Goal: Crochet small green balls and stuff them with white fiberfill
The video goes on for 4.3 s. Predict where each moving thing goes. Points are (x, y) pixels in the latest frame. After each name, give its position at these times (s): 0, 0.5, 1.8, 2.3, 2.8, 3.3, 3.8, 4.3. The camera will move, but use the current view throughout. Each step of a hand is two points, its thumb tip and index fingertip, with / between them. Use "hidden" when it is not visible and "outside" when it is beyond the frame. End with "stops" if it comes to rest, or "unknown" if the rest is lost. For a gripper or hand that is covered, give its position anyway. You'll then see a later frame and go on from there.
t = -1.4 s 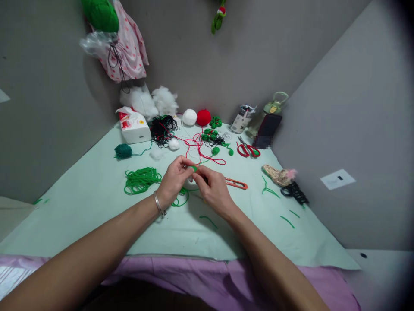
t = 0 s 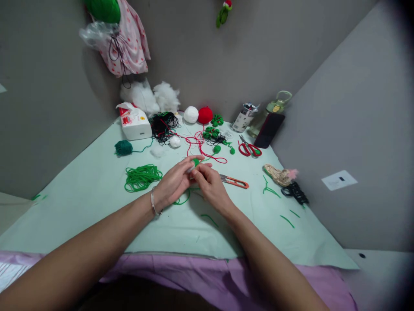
small green crochet ball: (196, 162) (182, 154) (191, 162) (196, 166) (197, 164) (195, 164) (192, 157) (198, 164)
yellow crochet hook: (212, 202) (212, 202) (230, 197) (224, 190) (214, 194) (220, 194) (208, 189) (211, 194)
small tuft of white fiberfill: (192, 168) hidden (191, 168) (193, 172) hidden hidden hidden (202, 172)
left hand: (198, 164)/(202, 161) (188, 155)/(187, 154) (195, 165)/(199, 161) (198, 171)/(202, 167) (198, 167)/(201, 168) (195, 168)/(200, 163) (195, 161)/(197, 157) (201, 169)/(203, 162)
right hand: (191, 170)/(194, 180) (209, 194)/(210, 192) (213, 182)/(206, 181) (209, 178)/(199, 178) (202, 176)/(197, 176) (203, 177)/(193, 179) (206, 190)/(201, 186) (198, 174)/(198, 170)

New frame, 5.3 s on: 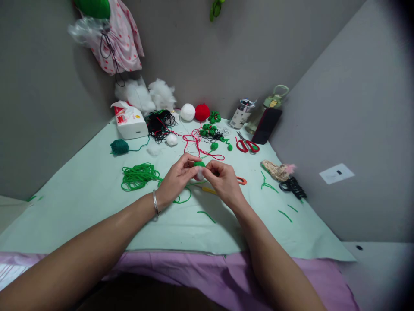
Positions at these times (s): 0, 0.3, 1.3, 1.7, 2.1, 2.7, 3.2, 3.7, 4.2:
small green crochet ball: (199, 165) (195, 166) (197, 169) (197, 166) (202, 168) (192, 166) (197, 162) (192, 163) (169, 140)
left hand: (201, 167)/(200, 163) (200, 169)/(196, 166) (205, 171)/(193, 167) (199, 167)/(194, 165) (204, 167)/(199, 167) (198, 169)/(192, 164) (202, 167)/(201, 160) (198, 163)/(190, 161) (173, 137)/(173, 134)
right hand: (201, 169)/(207, 179) (199, 171)/(203, 181) (199, 171)/(203, 181) (197, 171)/(202, 175) (199, 169)/(207, 175) (195, 169)/(199, 179) (197, 164)/(204, 177) (191, 168)/(198, 180) (203, 193)/(203, 186)

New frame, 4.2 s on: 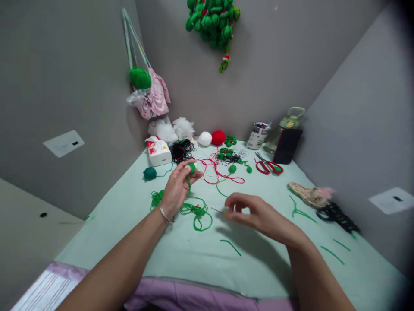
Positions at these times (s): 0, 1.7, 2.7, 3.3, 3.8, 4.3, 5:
small green crochet ball: (191, 168) (220, 190) (212, 189) (214, 188) (214, 189) (198, 173) (214, 185)
yellow crochet hook: (225, 213) (234, 196) (237, 218) (239, 213) (220, 206) (222, 201) (241, 208)
left hand: (195, 166)/(194, 163) (224, 197)/(226, 186) (217, 192)/(220, 188) (217, 192)/(220, 187) (217, 192)/(221, 192) (200, 176)/(203, 170) (218, 187)/(215, 183)
right hand: (225, 220)/(224, 212) (220, 196)/(226, 199) (218, 197)/(217, 207) (222, 194)/(221, 204) (215, 205)/(218, 212) (219, 208)/(220, 220) (233, 185)/(237, 200)

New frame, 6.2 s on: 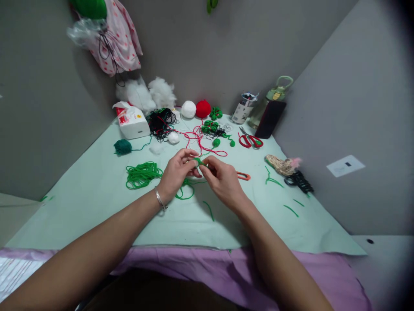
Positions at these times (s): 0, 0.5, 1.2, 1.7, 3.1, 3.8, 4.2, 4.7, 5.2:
small green crochet ball: (199, 162) (203, 163) (197, 162) (198, 161) (196, 162) (204, 174) (200, 174) (202, 165) (201, 165)
left hand: (201, 162)/(198, 159) (205, 163)/(205, 161) (201, 164)/(195, 159) (204, 162)/(196, 156) (199, 162)/(197, 158) (211, 170)/(205, 170) (211, 172)/(202, 168) (207, 166)/(201, 163) (208, 166)/(201, 164)
right hand: (202, 168)/(203, 173) (200, 166)/(208, 173) (198, 170)/(199, 178) (205, 162)/(209, 163) (194, 169)/(198, 179) (206, 165)/(213, 175) (199, 169)/(206, 178) (203, 167)/(208, 171) (204, 166)/(209, 171)

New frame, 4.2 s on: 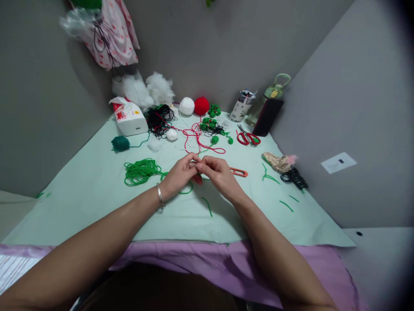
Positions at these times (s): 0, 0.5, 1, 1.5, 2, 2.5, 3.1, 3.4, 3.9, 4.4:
small green crochet ball: (198, 171) (200, 162) (200, 162) (193, 159) (195, 157) (195, 154) (192, 156) (191, 154) (196, 163) (197, 165)
left hand: (209, 168)/(200, 165) (205, 162)/(200, 160) (206, 162)/(200, 160) (199, 164)/(193, 157) (200, 158)/(200, 152) (202, 156)/(200, 153) (199, 158)/(198, 155) (197, 156)/(195, 155) (201, 165)/(196, 161) (203, 161)/(202, 162)
right hand: (197, 165)/(205, 174) (201, 163)/(206, 167) (202, 163)/(207, 168) (196, 166)/(197, 173) (206, 156)/(211, 163) (196, 159)/(201, 169) (189, 167)/(195, 178) (193, 164)/(192, 173) (198, 165)/(199, 174) (203, 163)/(201, 171)

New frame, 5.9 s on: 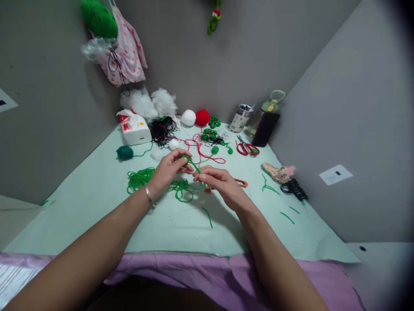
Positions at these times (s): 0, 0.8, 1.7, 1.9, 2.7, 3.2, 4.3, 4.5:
small green crochet ball: (186, 159) (170, 149) (186, 163) (193, 170) (189, 164) (193, 167) (202, 172) (206, 176)
yellow crochet hook: (217, 183) (217, 183) (217, 183) hidden hidden hidden (219, 174) (241, 164)
loose green yarn: (141, 181) (166, 197) (146, 182) stops
left hand: (191, 160)/(191, 158) (171, 143)/(173, 144) (192, 164)/(193, 162) (199, 173)/(201, 170) (193, 162)/(193, 163) (199, 168)/(200, 167) (206, 170)/(204, 168) (210, 174)/(209, 175)
right hand: (198, 176)/(196, 182) (210, 289)/(216, 299) (199, 178)/(199, 180) (197, 174)/(200, 177) (210, 167)/(212, 173) (208, 168)/(207, 167) (221, 181)/(218, 175) (235, 165)/(233, 167)

